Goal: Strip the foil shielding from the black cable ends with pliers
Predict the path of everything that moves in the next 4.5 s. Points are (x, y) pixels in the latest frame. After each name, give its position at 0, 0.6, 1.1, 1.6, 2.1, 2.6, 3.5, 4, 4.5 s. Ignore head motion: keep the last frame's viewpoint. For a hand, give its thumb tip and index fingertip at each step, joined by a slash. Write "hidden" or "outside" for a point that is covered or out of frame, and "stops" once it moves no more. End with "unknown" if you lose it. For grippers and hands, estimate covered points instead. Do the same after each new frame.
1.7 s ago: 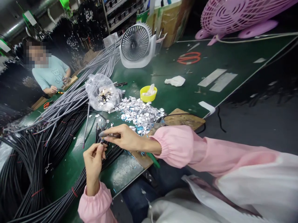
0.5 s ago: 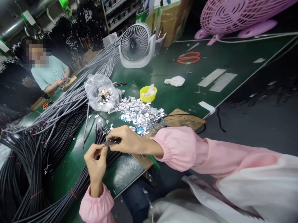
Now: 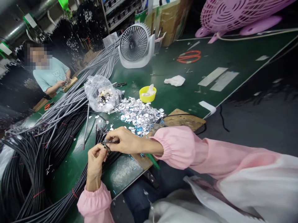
small dark pliers: (111, 141) (111, 137) (109, 133) (110, 131) (110, 137) (111, 137) (109, 136) (112, 141) (111, 141)
black cable: (102, 151) (101, 151) (103, 151) (104, 149) (98, 146) (100, 148) (94, 149) stops
left hand: (106, 145)/(107, 154) (103, 146)/(104, 150) (105, 145)/(106, 150) (104, 144)/(105, 146) (99, 143)/(101, 137) (99, 143)/(105, 148) (95, 145)/(99, 145) (96, 147)/(99, 149) (98, 145)/(100, 146)
right hand: (108, 145)/(107, 146) (108, 140)/(109, 146) (108, 140)/(112, 145) (109, 138)/(110, 144) (105, 137)/(102, 138) (105, 139)/(104, 141) (102, 139)/(98, 135) (102, 143)/(100, 148) (103, 142)/(99, 141)

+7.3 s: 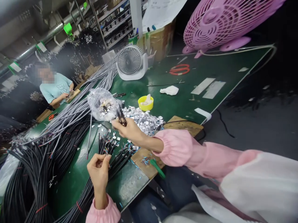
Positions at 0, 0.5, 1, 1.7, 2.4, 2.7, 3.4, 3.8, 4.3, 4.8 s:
small dark pliers: (121, 116) (114, 143) (111, 139) (114, 140) (117, 133) (115, 144) (114, 146) stops
black cable: hidden hidden hidden hidden (109, 154) (100, 154) (105, 156) stops
left hand: (108, 154)/(108, 161) (109, 154)/(111, 162) (108, 154)/(112, 163) (108, 153)/(110, 162) (111, 152)/(112, 150) (101, 150)/(102, 150) (109, 153)/(111, 154) (110, 153)/(113, 157) (110, 153)/(112, 159) (108, 153)/(114, 161)
right hand: (109, 127)/(114, 133) (110, 148)/(113, 151) (110, 151)/(112, 152) (108, 150)/(103, 146) (111, 135)/(104, 134) (110, 147)/(105, 148) (109, 148)/(106, 149) (111, 147)/(106, 151) stops

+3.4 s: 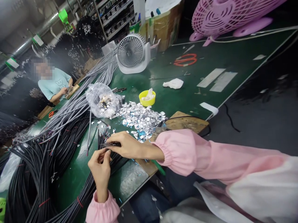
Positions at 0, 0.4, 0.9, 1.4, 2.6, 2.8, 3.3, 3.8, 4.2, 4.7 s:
left hand: (108, 151)/(111, 151) (109, 151)/(112, 154) (109, 151)/(112, 156) (107, 150)/(113, 158) (107, 151)/(108, 157) (106, 151)/(108, 156) (107, 151)/(107, 155) (105, 151)/(109, 153) (106, 152)/(112, 155) (107, 151)/(112, 154)

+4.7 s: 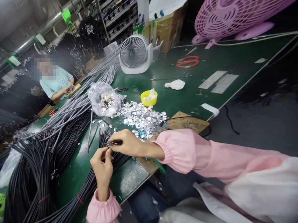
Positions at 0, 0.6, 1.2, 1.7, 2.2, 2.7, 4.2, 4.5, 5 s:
small dark pliers: (115, 143) (113, 136) (113, 136) (113, 140) (112, 141) (113, 145) (115, 143) (118, 138) (125, 161)
black cable: (105, 152) (106, 153) (108, 152) (104, 152) (103, 153) (102, 153) (103, 153) (104, 154) (117, 158)
left hand: (108, 149)/(113, 152) (110, 150)/(113, 156) (109, 149)/(114, 157) (104, 148)/(110, 158) (101, 147)/(108, 159) (100, 147)/(104, 161) (105, 148)/(108, 157) (106, 149)/(110, 159) (122, 154)/(119, 167)
right hand: (110, 146)/(107, 147) (106, 141)/(113, 148) (105, 141)/(115, 148) (105, 144)/(106, 145) (105, 145)/(102, 141) (107, 149)/(104, 148) (107, 147)/(105, 146) (110, 144)/(108, 142) (125, 160)/(127, 155)

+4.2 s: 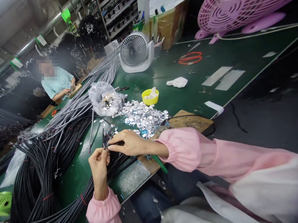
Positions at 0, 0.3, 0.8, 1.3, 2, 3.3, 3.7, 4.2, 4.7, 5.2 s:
small dark pliers: (116, 143) (119, 138) (126, 160) (121, 149) (125, 164) (113, 137) (113, 155) (113, 143) (115, 139) (114, 144)
black cable: (104, 152) (106, 154) (119, 158) (118, 160) (121, 164) hidden hidden hidden hidden hidden
black cable: hidden hidden hidden hidden hidden (105, 149) (106, 155) (105, 151) (107, 152) (103, 154)
left hand: (106, 148)/(110, 157) (107, 149)/(112, 158) (123, 154)/(121, 167) (121, 158)/(122, 167) (128, 163)/(128, 172) (109, 148)/(110, 144) (112, 150)/(114, 152) (110, 148)/(111, 147) (111, 150)/(112, 155) (106, 149)/(108, 157)
right hand: (108, 147)/(106, 146) (111, 144)/(109, 142) (127, 160)/(128, 155) (124, 153)/(129, 159) (132, 163)/(139, 168) (107, 140)/(111, 140) (114, 149)/(115, 151) (113, 144)/(110, 145) (112, 146)/(113, 148) (103, 152)/(115, 151)

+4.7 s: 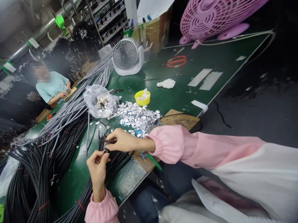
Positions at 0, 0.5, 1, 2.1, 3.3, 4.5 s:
black cable: (103, 155) (99, 157) (96, 156) (98, 155) (102, 156) (102, 154)
left hand: (108, 152)/(109, 157) (102, 151)/(105, 159) (98, 153)/(99, 158) (100, 151)/(100, 152) (107, 152)/(108, 154) (105, 151)/(106, 160)
right hand: (108, 148)/(109, 149) (99, 154)/(111, 153) (102, 148)/(99, 150) (103, 145)/(100, 147) (103, 149)/(107, 149) (103, 142)/(103, 145)

